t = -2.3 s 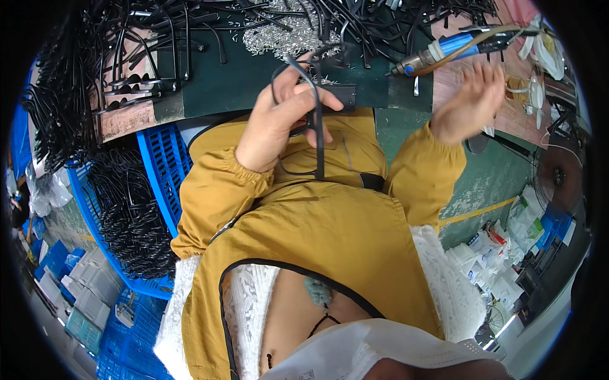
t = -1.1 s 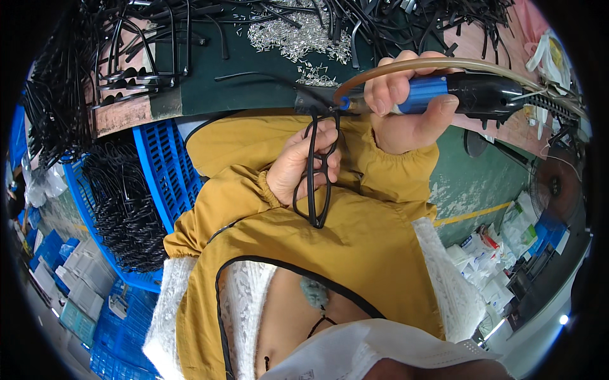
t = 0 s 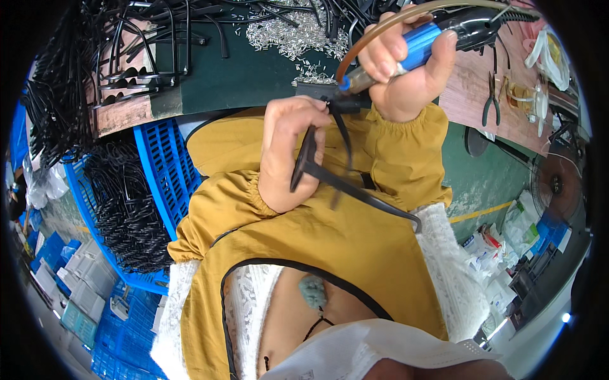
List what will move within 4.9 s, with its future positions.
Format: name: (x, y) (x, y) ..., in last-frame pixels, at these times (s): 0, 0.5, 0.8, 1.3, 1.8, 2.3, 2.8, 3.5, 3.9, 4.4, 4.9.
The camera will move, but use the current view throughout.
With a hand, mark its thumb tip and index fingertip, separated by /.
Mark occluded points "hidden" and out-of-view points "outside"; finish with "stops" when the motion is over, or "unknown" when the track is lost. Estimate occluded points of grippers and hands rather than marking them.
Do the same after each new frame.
blue and black electric screwdriver: (423, 43) (414, 53) (395, 50) (461, 57) (473, 54) stops
black eyeglass frame: (308, 152) (306, 160) (299, 163) (127, 194) hidden hidden hidden hidden hidden hidden hidden
black eyeglass frame: hidden hidden hidden hidden hidden hidden hidden (298, 144) (300, 151) (265, 132) (222, 110)
black temple arm: hidden hidden hidden hidden hidden hidden (509, 79) (367, 72) (370, 74) (350, 87) (307, 126)
left hand: (313, 131)/(320, 113) (301, 149)/(324, 131) (300, 147)/(316, 135) (140, 165)/(130, 157) (105, 92)/(88, 77) unknown
right hand: (458, 24)/(413, 2) (452, 34)/(404, 6) (425, 13)/(389, 13) (491, 49)/(468, 32) (452, 35)/(450, 23) (437, 32)/(438, 25) (522, 76)/(523, 72) (334, 79)/(335, 72) (329, 83)/(330, 78) (330, 95)/(322, 73) (244, 12)/(245, 7)

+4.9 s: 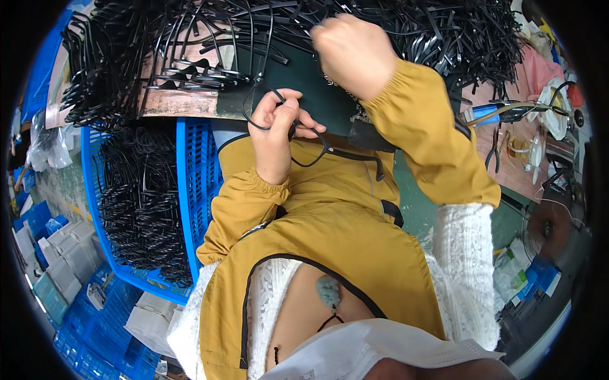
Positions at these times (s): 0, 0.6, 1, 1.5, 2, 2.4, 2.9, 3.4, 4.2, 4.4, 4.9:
blue and black electric screwdriver: (487, 114) (487, 114) (487, 114) (487, 114) (487, 114) (470, 106) (467, 103) (459, 135) (471, 115) (462, 122) (451, 115)
black eyeglass frame: (289, 126) (283, 124) (347, 173) (351, 177) (356, 157) (336, 154) (356, 187) (352, 185) (345, 159) (347, 171) (343, 186)
black temple arm: (360, 156) (333, 163) (347, 226) (377, 238) (373, 239) (335, 246) (296, 212) (309, 179) (385, 175) (404, 174) (400, 163)
black temple arm: hidden (389, 44) (423, 135) (396, 118) (394, 105) (330, 67) (362, 113) (341, 105) (394, 200) (386, 222) (378, 242)
left hand: (290, 98)/(300, 96) (282, 96)/(307, 99) (363, 156)/(378, 162) (366, 158)/(381, 160) (378, 129)/(375, 112) (353, 125)/(364, 112) (372, 155)/(380, 158) (372, 154)/(380, 155) (365, 153)/(378, 141) (361, 163)/(378, 151) (352, 174)/(377, 160)
right hand: (322, 46)/(324, 42) (372, 61)/(366, 64) (390, 130)/(389, 123) (379, 126)/(379, 121) (506, 131)/(508, 114) (505, 89)/(483, 50) (486, 93)/(465, 74) (469, 144)/(448, 116) (492, 112)/(469, 94) (483, 109)/(461, 89) (464, 100)/(434, 80)

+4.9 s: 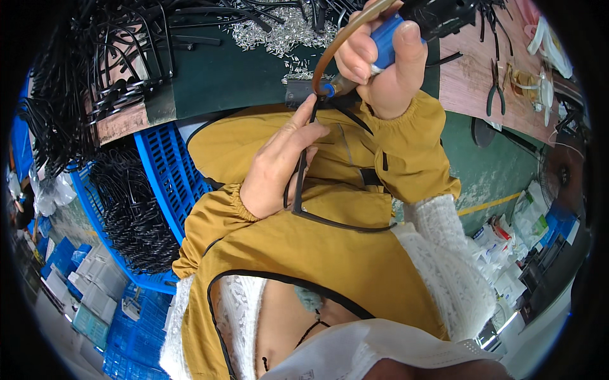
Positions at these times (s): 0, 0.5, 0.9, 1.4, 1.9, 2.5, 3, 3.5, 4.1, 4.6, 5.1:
blue and black electric screwdriver: (394, 38) (379, 33) (435, 35) (470, 50) (468, 44) (468, 39) stops
black eyeglass frame: (303, 160) (294, 160) (186, 177) (125, 92) hidden hidden hidden hidden hidden hidden hidden
stack of black eyeglass frames: (119, 95) (119, 95) (119, 95) (119, 95) (98, 88) (55, 112) hidden hidden hidden hidden hidden
left hand: (302, 147)/(323, 124) (296, 145)/(315, 130) (185, 158)/(188, 146) (96, 107)/(70, 107) (122, 82)/(116, 74) unknown
right hand: (420, 15)/(369, 2) (409, 5)/(371, 7) (472, 32)/(433, 11) (483, 42)/(463, 28) (476, 34)/(462, 18) (471, 31)/(453, 15) (415, 23)/(424, 9) (408, 27)/(416, 11) (420, 26)/(421, 14) (439, 32)/(440, 24) (475, 46)/(471, 40)

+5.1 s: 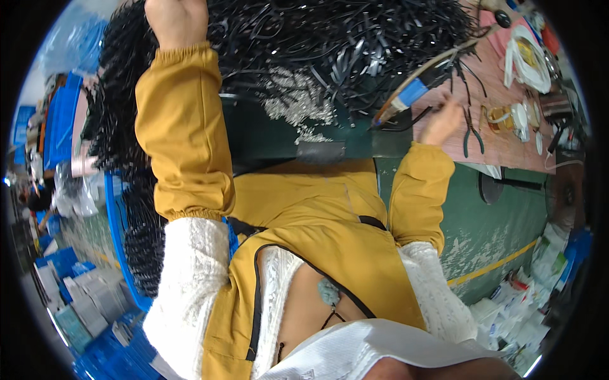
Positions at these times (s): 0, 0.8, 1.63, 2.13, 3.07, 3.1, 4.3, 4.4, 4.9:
blue and black electric screwdriver: (414, 92) (414, 92) (414, 92) (414, 92) (414, 92) (414, 92) (412, 96) (403, 92) (378, 96)
black eyeglass frame: hidden (217, 85) (282, 172) (298, 184) (297, 181) (303, 185) (293, 161) (277, 166) (314, 196)
black temple arm: hidden (435, 127) (350, 129) (343, 134) (285, 241) (292, 239) (302, 183) (279, 168) (302, 200)
black temple arm: hidden hidden hidden hidden (343, 127) (347, 131) (260, 102) (224, 112) (278, 135)
left hand: outside (213, 75)/(205, 60) (300, 178)/(274, 158) (319, 187)/(296, 168) (297, 158)/(316, 164) (301, 161)/(321, 166) (291, 137)/(307, 130) (276, 141)/(294, 136) (315, 170)/(324, 171)
right hand: (445, 98)/(443, 94) (421, 126)/(404, 129) (327, 137)/(326, 133) (324, 138)/(324, 135) (327, 125)/(328, 124) (329, 131)/(329, 128) (422, 78)/(411, 62) (415, 76)/(401, 60) (398, 82)/(377, 73)

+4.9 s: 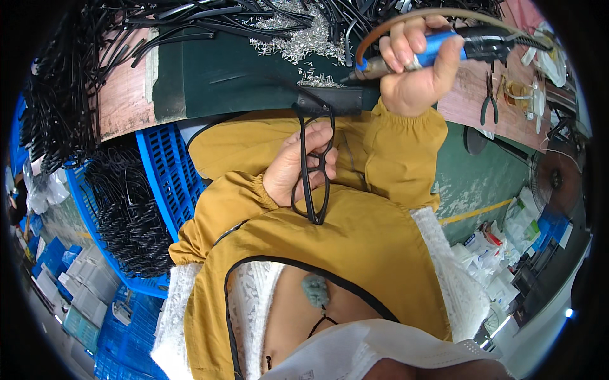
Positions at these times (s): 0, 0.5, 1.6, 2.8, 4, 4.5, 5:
blue and black electric screwdriver: (438, 48) (415, 83) (413, 50) (423, 44) (470, 54) stops
black eyeglass frame: (319, 161) (316, 161) (292, 154) (229, 133) hidden (124, 99) (124, 99)
black eyeglass frame: hidden hidden hidden hidden outside (271, 137) (291, 151)
black temple arm: (304, 166) (296, 160) (374, 136) (327, 109) hidden hidden hidden
black temple arm: (266, 79) (264, 82) (338, 221) (292, 207) hidden (150, 53) (150, 53)
black temple arm: hidden hidden hidden hidden (444, 114) (353, 82) (354, 91)
left hand: (322, 127)/(331, 127) (323, 125)/(332, 125) (310, 136)/(315, 123) (244, 117)/(247, 104) outside (296, 140)/(270, 108) (320, 152)/(296, 126)
right hand: (462, 39)/(434, 17) (409, 89)/(397, 58) (428, 26)/(398, 1) (447, 43)/(399, 16) (460, 110)/(454, 99) (342, 82)/(340, 75) (329, 91)/(328, 83)

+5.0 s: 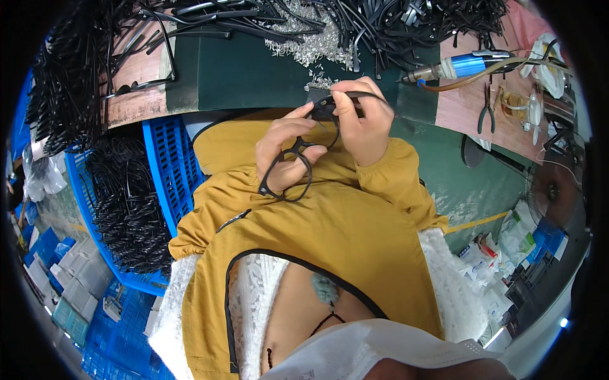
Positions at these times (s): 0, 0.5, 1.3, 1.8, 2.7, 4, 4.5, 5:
blue and black electric screwdriver: (469, 65) (469, 65) (469, 65) (469, 65) (436, 54) (435, 56) (427, 64) (417, 66)
black eyeglass frame: (298, 147) (244, 105) (321, 147) (323, 147) (307, 141) (312, 150) (314, 140) (316, 158)
black temple arm: (360, 95) (320, 117) (330, 175) (342, 156) (311, 153) (304, 157) (370, 150) (374, 144)
black temple arm: hidden hidden (388, 82) (358, 75) (254, 72) (250, 63) (356, 195) (353, 225)
left hand: (325, 150)/(304, 123) (242, 72)/(259, 75) (328, 124)/(349, 124) (331, 127)/(351, 127) (309, 115)/(329, 112) (304, 110)/(338, 120) (326, 126)/(331, 113) (318, 149)/(339, 129)
right hand: (336, 93)/(335, 86) (240, 12)/(233, 4) (350, 91)/(352, 88) (342, 100)/(344, 88) (459, 42)/(432, 18) (448, 44)/(426, 39) (443, 55)/(414, 40) (428, 47)/(404, 32)

